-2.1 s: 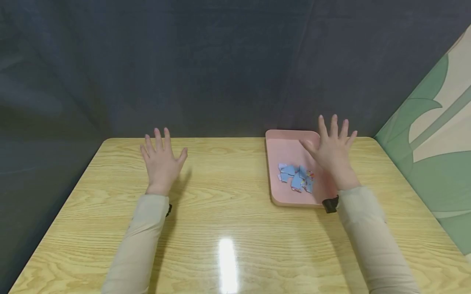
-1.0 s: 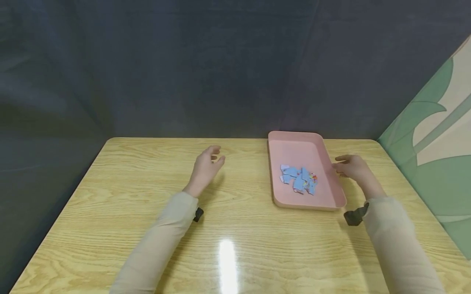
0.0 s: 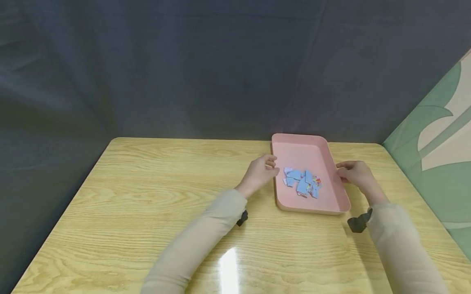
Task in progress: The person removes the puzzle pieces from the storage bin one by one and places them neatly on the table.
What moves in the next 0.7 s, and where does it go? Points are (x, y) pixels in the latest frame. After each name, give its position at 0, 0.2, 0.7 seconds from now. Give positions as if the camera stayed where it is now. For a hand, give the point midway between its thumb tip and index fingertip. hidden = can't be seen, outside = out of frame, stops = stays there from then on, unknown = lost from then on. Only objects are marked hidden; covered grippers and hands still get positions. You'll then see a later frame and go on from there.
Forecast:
pink plastic tray: (308, 173) (306, 173) (290, 173)
right hand: (342, 169) (340, 169) (325, 168)

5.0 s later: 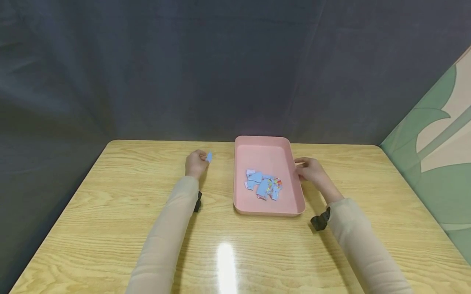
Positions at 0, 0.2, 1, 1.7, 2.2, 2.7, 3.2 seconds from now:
left hand: (213, 159) (214, 157) (260, 164) (268, 183) (271, 187) (271, 188) (268, 177)

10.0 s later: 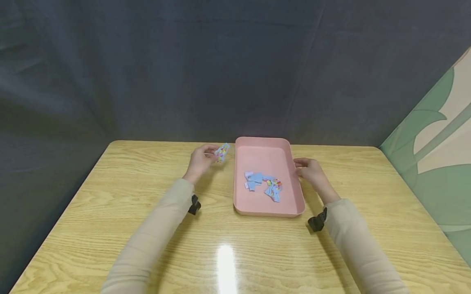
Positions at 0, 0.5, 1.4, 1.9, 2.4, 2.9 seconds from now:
colorful patterned puzzle piece: (222, 152) (191, 150) (179, 155) stops
left hand: (223, 153) (193, 152) (181, 158) (177, 159) (186, 154) (229, 154)

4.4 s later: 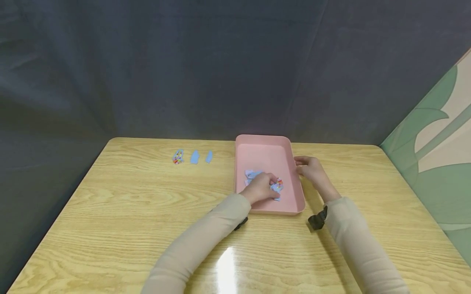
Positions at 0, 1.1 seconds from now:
small blue puzzle piece: (276, 192) (272, 183)

